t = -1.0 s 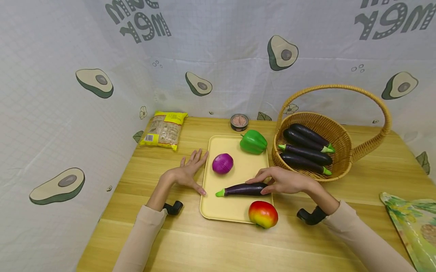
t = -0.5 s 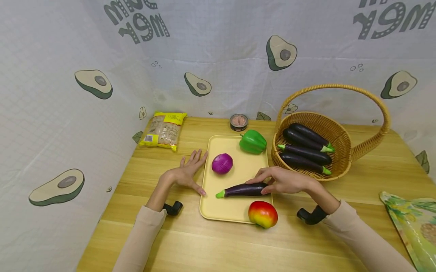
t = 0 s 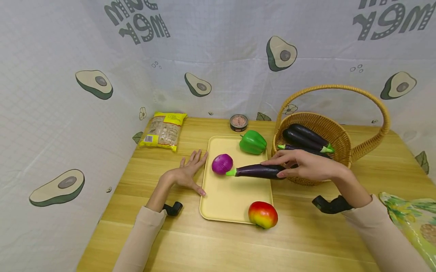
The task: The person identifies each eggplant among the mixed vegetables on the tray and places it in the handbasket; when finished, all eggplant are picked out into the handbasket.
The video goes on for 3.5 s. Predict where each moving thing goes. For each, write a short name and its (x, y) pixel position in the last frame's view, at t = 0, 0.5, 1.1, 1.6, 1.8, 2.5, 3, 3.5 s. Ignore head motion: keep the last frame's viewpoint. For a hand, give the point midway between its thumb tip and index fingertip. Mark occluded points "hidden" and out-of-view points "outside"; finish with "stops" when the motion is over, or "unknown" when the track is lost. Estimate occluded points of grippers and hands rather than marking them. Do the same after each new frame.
long purple eggplant with green stem: (258, 171) (290, 143) (311, 140) (306, 145) stops
right hand: (278, 172) (316, 145) (331, 138) (327, 144) (328, 144) (325, 142) (324, 142) (319, 139)

